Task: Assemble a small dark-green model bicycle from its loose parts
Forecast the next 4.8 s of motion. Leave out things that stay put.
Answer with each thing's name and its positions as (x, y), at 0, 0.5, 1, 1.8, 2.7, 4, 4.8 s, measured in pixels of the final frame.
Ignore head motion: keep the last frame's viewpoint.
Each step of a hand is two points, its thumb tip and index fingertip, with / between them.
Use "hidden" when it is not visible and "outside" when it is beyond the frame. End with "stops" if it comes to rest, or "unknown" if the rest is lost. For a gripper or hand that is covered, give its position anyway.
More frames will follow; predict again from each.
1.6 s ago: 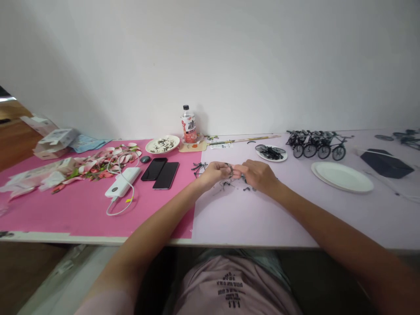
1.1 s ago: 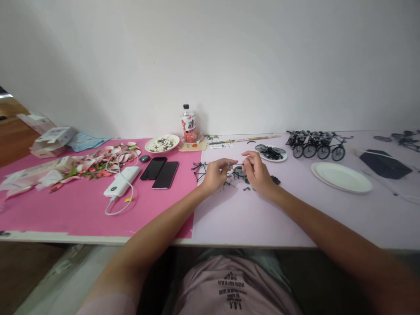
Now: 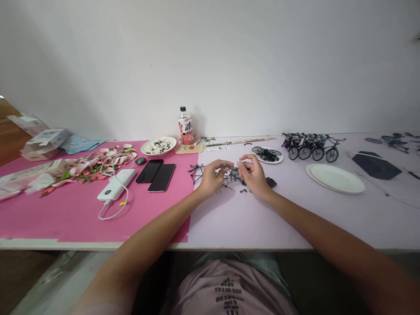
right hand: (238, 162)/(242, 162) (237, 162)/(241, 162) (237, 162)/(241, 163) (238, 163)/(241, 163) (235, 166)/(236, 163) (236, 164)/(248, 180) (233, 167)/(236, 180)

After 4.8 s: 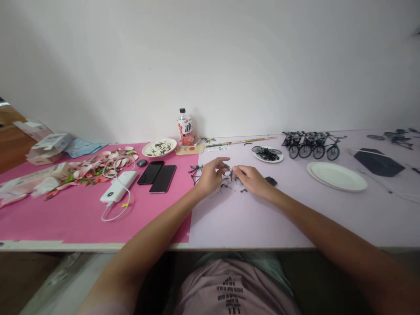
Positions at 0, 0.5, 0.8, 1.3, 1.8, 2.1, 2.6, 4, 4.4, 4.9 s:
right hand: (232, 167)/(236, 180) (231, 172)/(234, 180) (231, 171)/(233, 176) (236, 165)/(236, 161) (234, 171)/(231, 166) (234, 171)/(230, 166) (234, 169)/(233, 161) (236, 167)/(236, 162) (234, 170)/(231, 163) (237, 165)/(235, 161)

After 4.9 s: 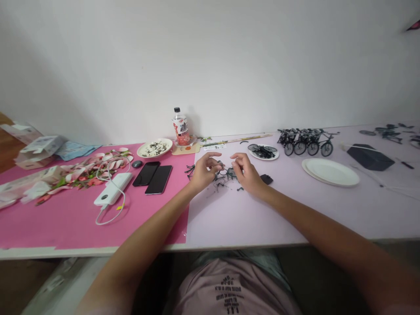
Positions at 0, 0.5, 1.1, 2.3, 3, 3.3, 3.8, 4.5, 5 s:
right hand: (233, 164)/(231, 160) (230, 169)/(223, 166) (232, 166)/(228, 160) (231, 169)/(223, 160) (231, 168)/(226, 161) (231, 169)/(226, 161) (235, 163)/(233, 165) (236, 176)/(233, 179) (227, 183)/(224, 184)

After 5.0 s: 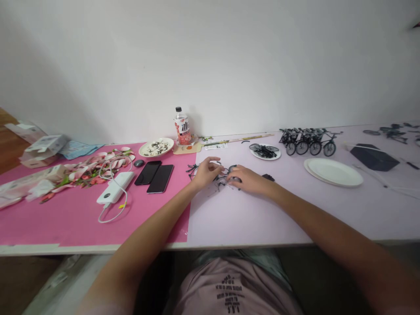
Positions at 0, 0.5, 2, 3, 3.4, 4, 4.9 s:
right hand: (228, 182)/(225, 183) (227, 182)/(223, 181) (237, 165)/(231, 168) (234, 169)/(225, 173) (231, 173)/(225, 177) (226, 177)/(225, 171) (223, 179)/(220, 167)

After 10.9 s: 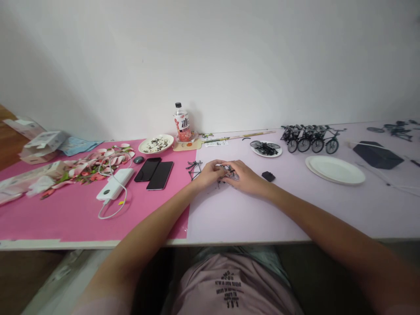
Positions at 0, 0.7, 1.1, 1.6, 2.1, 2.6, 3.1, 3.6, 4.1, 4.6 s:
small silver screwdriver: hidden hidden hidden hidden hidden hidden (230, 163) (239, 157) (229, 163) (229, 161)
right hand: (224, 179)/(220, 165) (224, 179)/(220, 165) (224, 180)/(220, 165) (224, 180)/(220, 166) (224, 180)/(221, 165) (223, 180)/(221, 166) (230, 169)/(226, 157) (234, 161)/(236, 154) (223, 176)/(222, 163) (226, 172)/(227, 159)

